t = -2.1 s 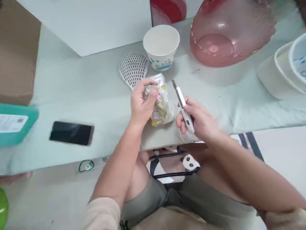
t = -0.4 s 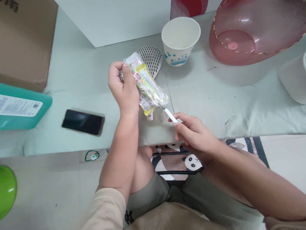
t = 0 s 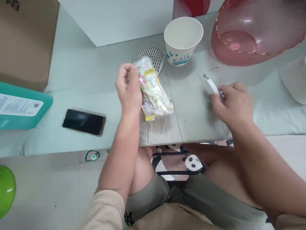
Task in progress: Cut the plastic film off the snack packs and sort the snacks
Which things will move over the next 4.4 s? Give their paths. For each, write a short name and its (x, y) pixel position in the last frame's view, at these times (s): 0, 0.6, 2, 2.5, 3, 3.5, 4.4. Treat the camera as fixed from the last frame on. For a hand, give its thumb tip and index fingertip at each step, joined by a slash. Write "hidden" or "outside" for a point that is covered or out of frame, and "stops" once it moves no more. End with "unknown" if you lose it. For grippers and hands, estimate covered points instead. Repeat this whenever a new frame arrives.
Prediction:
white utility knife: (215, 89) (229, 90) stops
clear plastic film: (154, 91) (185, 115) (189, 111) (197, 113) (201, 115) (211, 106) (203, 118)
green snack pack: (149, 95) (189, 113) (195, 107) (194, 102) (195, 101) (186, 96) (189, 101)
yellow snack pack: (153, 86) (182, 121) (187, 108) (191, 107) (200, 106) (197, 101) (194, 104)
right hand: (211, 96)/(209, 94) (194, 106)/(194, 94) (202, 105)/(194, 105) (218, 106)/(212, 110) (212, 118)/(205, 118) (229, 116)/(224, 108) (212, 139)/(203, 138)

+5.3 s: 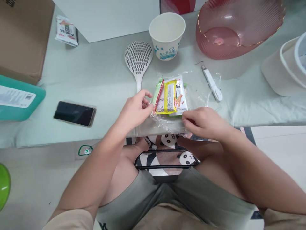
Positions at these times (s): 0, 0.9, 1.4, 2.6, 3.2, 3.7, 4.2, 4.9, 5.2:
clear plastic film: (184, 109) (177, 101) stops
green snack pack: (157, 96) (152, 103) (145, 95) (161, 97) (178, 96) (219, 73) outside (245, 32) (230, 36)
yellow snack pack: (168, 97) (166, 101) (173, 102) hidden (186, 99) (208, 77) (277, 35) (234, 26) (223, 24)
white snack pack with green edge: (179, 95) (173, 88) (169, 83) hidden hidden (198, 78) (273, 20) (230, 37) (220, 42)
left hand: (151, 107)/(153, 100) (155, 96)/(157, 89) (146, 87)/(146, 76) (158, 85)/(156, 78) (174, 86)/(170, 79) (173, 100)/(175, 81) (180, 117)/(185, 98) (180, 117)/(183, 100) (179, 117)/(183, 100)
right hand: (186, 122)/(192, 126) (173, 98)/(183, 85) (173, 102)/(182, 79) unknown

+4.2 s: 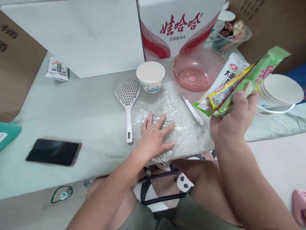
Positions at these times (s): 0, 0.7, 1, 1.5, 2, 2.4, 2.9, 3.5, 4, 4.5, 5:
clear plastic film: (170, 128) (170, 128) (170, 128) (166, 135) (160, 142) (159, 144) (156, 138) (143, 126) (145, 124) (147, 128) (150, 122)
green snack pack: (251, 81) (209, 79) (200, 78) stops
yellow snack pack: (229, 89) (201, 76) (193, 72) stops
white snack pack with green edge: (223, 82) (202, 86) (196, 87) stops
left hand: (172, 144)/(174, 125) (172, 144)/(173, 127) (171, 144)/(173, 127) (173, 152)/(174, 128) (150, 115)/(147, 111) (143, 120)/(137, 124) (142, 125)/(131, 127) (114, 99)/(104, 110) (111, 109)/(107, 113) (115, 117)/(115, 114) (107, 117)/(104, 116)

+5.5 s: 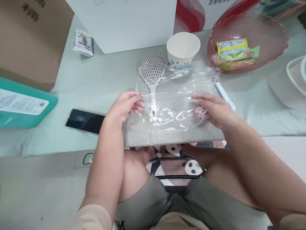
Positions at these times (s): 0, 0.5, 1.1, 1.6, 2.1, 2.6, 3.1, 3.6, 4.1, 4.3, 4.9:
clear plastic film: (172, 102) (174, 102) (169, 104) (170, 99) (181, 100) (178, 91) (172, 98) (171, 99) (172, 115) (171, 123) (168, 120)
left hand: (141, 98)/(142, 96) (135, 91)/(132, 93) (129, 76)/(128, 91) (143, 94)/(136, 82) (143, 96)/(143, 86) (151, 100)/(151, 85) (152, 106)/(155, 88) (147, 98)/(146, 85) (154, 110)/(156, 96) (157, 121)/(164, 109) (151, 101)/(150, 88)
right hand: (196, 103)/(191, 98) (207, 103)/(203, 110) (196, 101)/(202, 95) (194, 101)/(200, 94) (213, 92)/(222, 85) (217, 94)/(223, 84) (182, 113)/(180, 109) (183, 113)/(181, 112) (193, 104)/(192, 100) (182, 120)/(180, 101) (183, 129)/(177, 118)

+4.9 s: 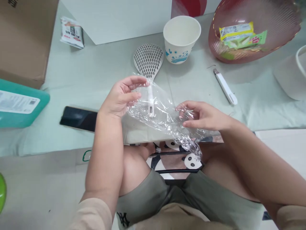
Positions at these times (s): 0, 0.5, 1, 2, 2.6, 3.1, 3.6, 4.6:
clear plastic film: (165, 116) (168, 93) (166, 89) (166, 95) (168, 116) (166, 117) (150, 113) (145, 115)
left hand: (146, 96)/(145, 82) (141, 88)/(134, 75) (138, 83)/(135, 82) (138, 90)/(132, 82) (150, 91)/(142, 68) (156, 82)/(142, 56) (141, 73)/(124, 58) (134, 76)/(117, 59)
right hand: (181, 125)/(175, 113) (197, 85)/(197, 87) (194, 91)/(201, 90) (191, 98)/(199, 97) (186, 107)/(177, 104) (159, 138)/(155, 133) (149, 165)/(140, 159) (147, 161)/(140, 168)

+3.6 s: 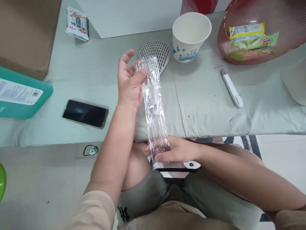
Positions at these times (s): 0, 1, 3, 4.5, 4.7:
clear plastic film: (155, 111) (150, 112) (187, 100) (194, 113) (192, 114)
left hand: (148, 69)/(131, 53) (140, 72)/(124, 54) (164, 70)/(185, 80) (193, 132)/(185, 135) (196, 119)/(185, 131)
right hand: (152, 162)/(143, 156) (151, 158)/(143, 164) (187, 124)/(175, 132) (198, 112)/(185, 96) (191, 119)/(183, 124)

